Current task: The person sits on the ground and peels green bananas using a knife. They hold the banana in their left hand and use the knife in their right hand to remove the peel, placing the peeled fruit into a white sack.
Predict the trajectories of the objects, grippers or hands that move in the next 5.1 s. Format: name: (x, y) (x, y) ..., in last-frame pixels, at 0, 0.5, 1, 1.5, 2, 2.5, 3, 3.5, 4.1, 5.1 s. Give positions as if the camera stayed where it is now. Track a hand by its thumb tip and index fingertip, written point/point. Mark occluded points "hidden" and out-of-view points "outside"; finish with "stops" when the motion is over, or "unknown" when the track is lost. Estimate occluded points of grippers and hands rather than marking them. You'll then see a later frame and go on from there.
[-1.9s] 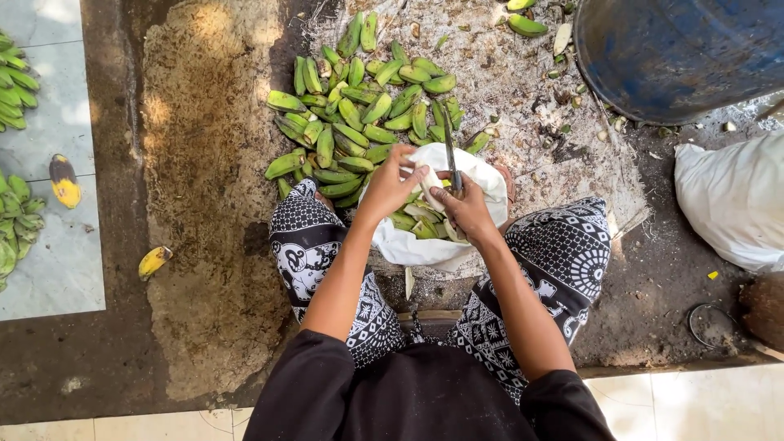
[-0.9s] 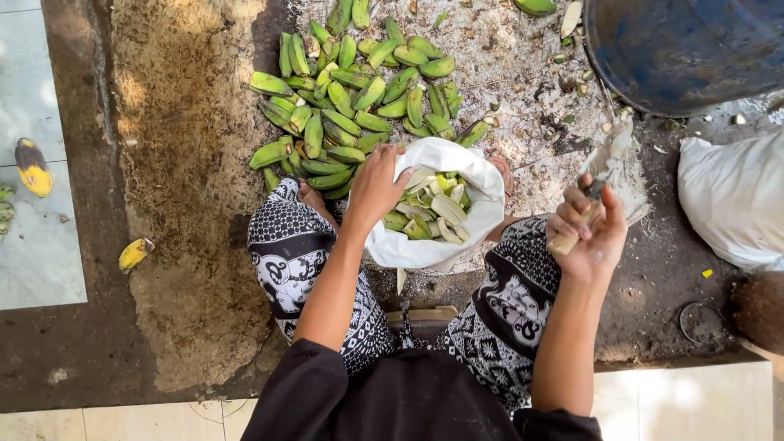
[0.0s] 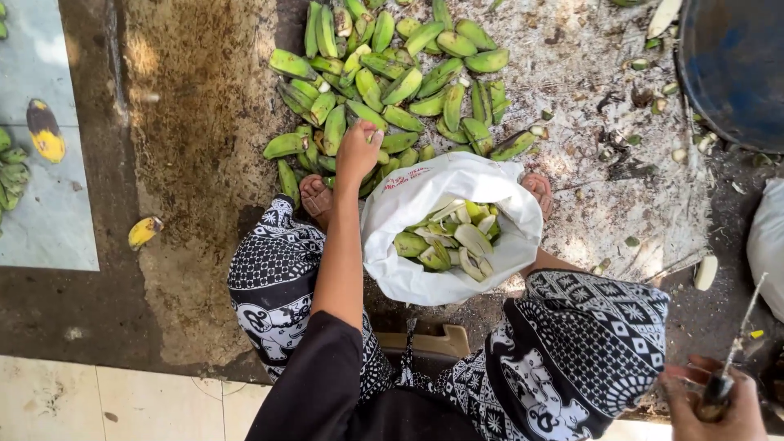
knife with wooden handle: (735, 349) (729, 353) (722, 359) (711, 367) (455, 312) (426, 315) (458, 300) (422, 300) (425, 291) (461, 297)
green banana: (399, 142) (399, 142) (411, 140) (462, 108) (420, 311) (411, 307) (397, 270) (401, 253) (404, 253) (397, 278)
left hand: (380, 132)/(376, 130) (400, 143)/(401, 134) (407, 160)/(412, 127) (457, 74)/(484, 98) (433, 319)/(431, 282) (424, 320)/(410, 290) (373, 260)/(401, 245) (409, 250)/(417, 252) (419, 248)/(421, 248) (361, 260)/(408, 239)
right hand: (658, 380)/(691, 365) (736, 266)/(747, 252) (759, 322)/(742, 304) (684, 391)/(628, 374) (470, 349)/(444, 340) (428, 347)/(431, 332) (460, 311)/(450, 322) (417, 330)/(426, 320) (418, 323)/(434, 298) (464, 307)/(447, 317)

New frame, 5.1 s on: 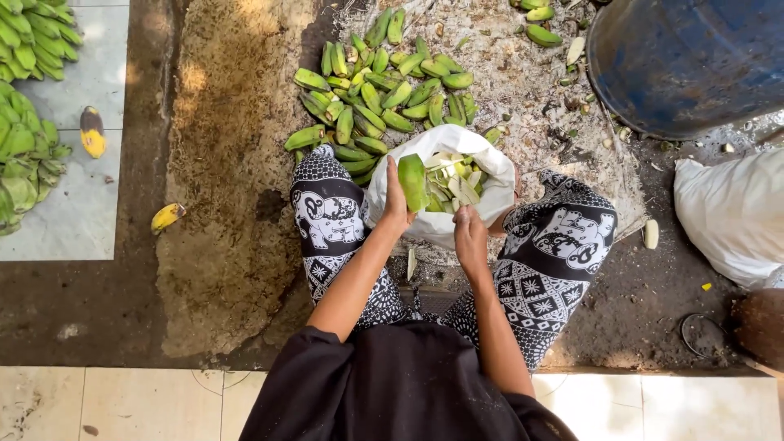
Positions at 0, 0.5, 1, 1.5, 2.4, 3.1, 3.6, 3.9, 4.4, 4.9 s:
knife with wooden handle: (461, 202) (437, 199) (423, 211) (420, 212) (438, 197) (466, 197) (453, 170) (452, 155) (461, 158) (480, 159)
green banana: (412, 181) (417, 183) (412, 183) (412, 183) (430, 186) (433, 185) (440, 186) (440, 186) (444, 175) (450, 177)
left hand: (387, 158)/(416, 163) (401, 159)/(410, 170) (389, 160)/(417, 174) (387, 161)/(415, 174) (424, 158)/(430, 157) (420, 159)/(423, 156) (428, 158)/(434, 163) (427, 163)/(431, 158) (459, 181)/(438, 169) (457, 191)/(446, 170)
right hand: (463, 208)/(450, 224) (440, 217)/(439, 192) (425, 220)/(426, 191) (419, 225)/(427, 197) (434, 209)/(440, 177) (453, 201)/(457, 196) (431, 198)/(445, 187) (444, 193)/(451, 179) (460, 188)/(469, 167) (461, 179)/(473, 173)

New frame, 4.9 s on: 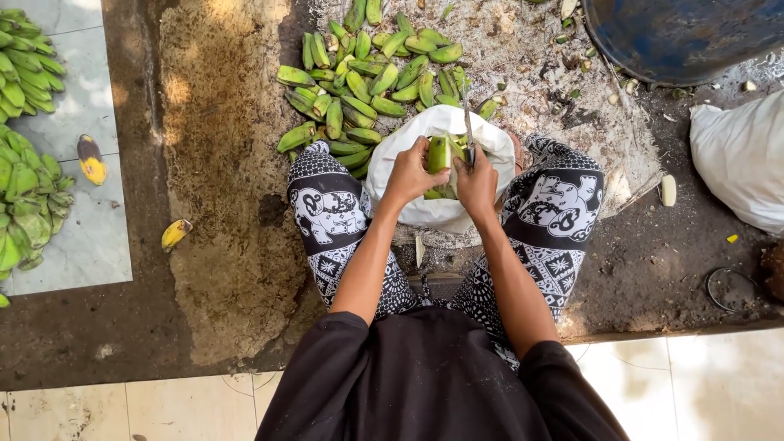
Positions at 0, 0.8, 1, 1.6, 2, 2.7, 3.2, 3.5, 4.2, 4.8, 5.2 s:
knife with wooden handle: (468, 135) (464, 126) (483, 141) (474, 133) (431, 157) (431, 155) (421, 156) (419, 160) (420, 169) (408, 170) (410, 168)
green banana: (437, 159) (437, 162) (443, 164) (418, 158) (419, 163) (409, 160) (408, 158) (405, 154) (405, 162) stops
left hand: (446, 172)/(433, 152) (444, 157)/(429, 147) (446, 171)/(438, 150) (411, 144)/(417, 134) (421, 158)/(413, 135) (394, 147)/(411, 137) (395, 148)/(390, 140) (395, 149)/(385, 143) (391, 154)/(393, 145) (374, 143)/(405, 147) (380, 137)/(410, 149)
right hand: (450, 159)/(463, 151) (454, 160)/(464, 152) (464, 156)/(472, 150) (459, 151)/(472, 151) (436, 176)/(449, 182) (446, 174)/(429, 188) (436, 178)/(423, 170) (430, 180)/(421, 166) (420, 181)/(418, 172) (406, 183)/(427, 170) (414, 182)/(421, 163)

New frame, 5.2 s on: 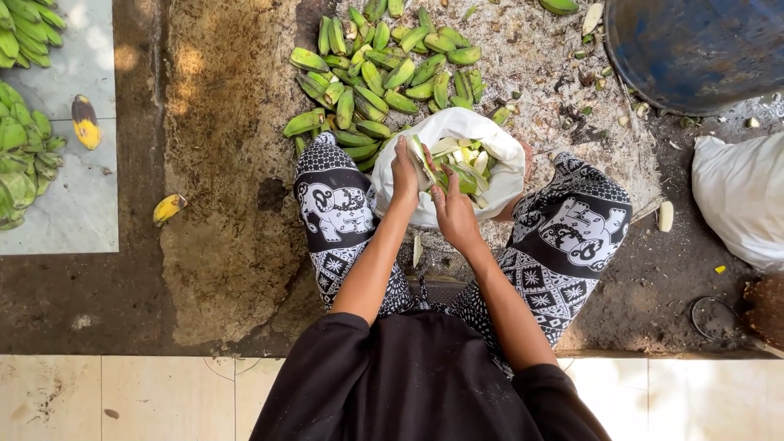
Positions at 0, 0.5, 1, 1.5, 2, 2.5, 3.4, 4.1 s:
knife with wooden handle: (429, 172) (424, 170) (427, 163) (432, 153) (438, 160) (450, 160) (449, 166) (457, 143)
green banana: (418, 163) (414, 159) (419, 158) (418, 163) (426, 166) (435, 166) (440, 156) (443, 154)
left hand: (400, 136)/(428, 151) (383, 143)/(413, 152) (389, 138)/(415, 149) (395, 145)/(401, 142) (419, 144)/(409, 144) (448, 157)/(421, 145) (442, 150)/(431, 138) (440, 147)/(427, 139)
right hand: (433, 187)/(440, 168) (427, 183)/(434, 159) (434, 178)/(441, 157) (446, 178)/(437, 166) (446, 184)/(439, 177) (458, 188)/(453, 178) (454, 180)/(456, 153) (466, 169)/(456, 164)

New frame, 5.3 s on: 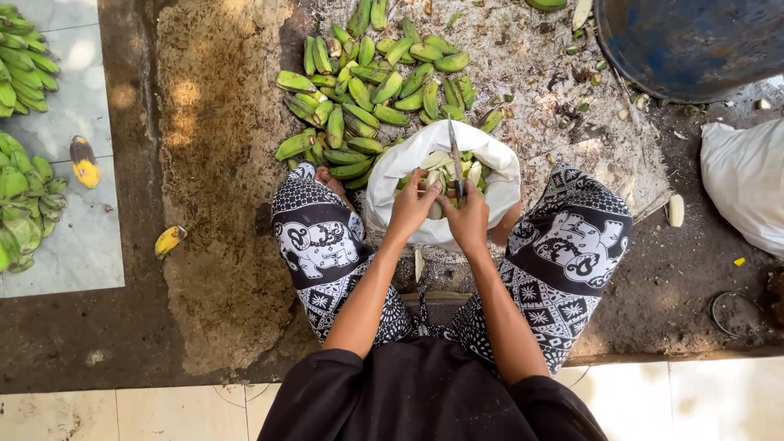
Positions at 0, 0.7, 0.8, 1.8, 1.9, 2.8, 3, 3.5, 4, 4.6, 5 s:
knife with wooden handle: (457, 165) (463, 155) (480, 176) (471, 167) (466, 166) (451, 173) (447, 171) (467, 179) (460, 185) (521, 177) (415, 235)
green banana: (435, 196) (440, 184) (444, 195) (416, 188) (417, 186) (420, 195) (419, 197) (421, 201) (421, 197) (407, 211) (406, 203)
left hand: (441, 185)/(432, 177) (450, 184)/(439, 175) (450, 193)/(443, 178) (426, 182)/(408, 170) (428, 184)/(408, 169) (435, 195)/(420, 186) (436, 197)/(424, 187) (433, 205)/(422, 190) (431, 200)/(420, 187) (405, 198)/(410, 190) (394, 181)/(419, 185)
right hand: (435, 199)/(447, 189) (449, 185)/(463, 183) (459, 182)/(472, 178) (458, 189)/(466, 191) (455, 190)/(465, 190) (444, 201)/(446, 196) (441, 199)/(450, 191) (460, 193)/(462, 181) (434, 220)/(448, 184) (514, 184)/(529, 164) (428, 253)/(439, 249)

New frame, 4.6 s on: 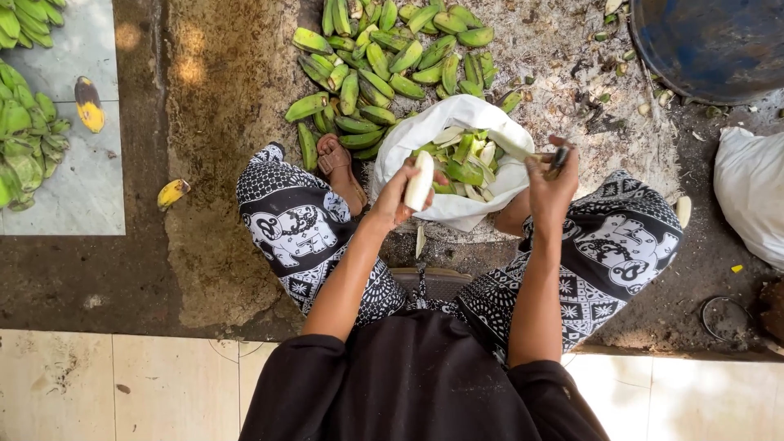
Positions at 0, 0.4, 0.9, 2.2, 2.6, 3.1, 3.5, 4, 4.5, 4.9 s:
knife with wooden handle: (539, 156) (424, 205) (428, 211) (465, 171) (524, 148) (640, 103) (603, 115) (598, 150) (553, 121) (498, 171)
green banana: (419, 180) (418, 173) (423, 173) (448, 210) hidden hidden hidden hidden hidden hidden
green banana: hidden hidden hidden (320, 65) (320, 65) (320, 65) (320, 65) (320, 65) (330, 56) (453, 81)
left hand: (419, 166)/(424, 159) (407, 149)/(432, 156) (420, 149)/(424, 161) (460, 209)/(442, 189) (428, 166)/(427, 163) (423, 132)/(424, 134) (352, 85)/(356, 75) (315, 89)/(330, 73) (345, 67)/(333, 59) (469, 117)/(450, 75)
right hand: (531, 162)/(550, 142) (437, 224)/(447, 221) (445, 227)/(455, 223) (458, 200)/(460, 195) (718, 89)/(712, 78) (608, 131)/(596, 129) (586, 137)/(577, 132) (577, 168)/(571, 164) (544, 143)/(529, 146) (498, 182)/(484, 169)

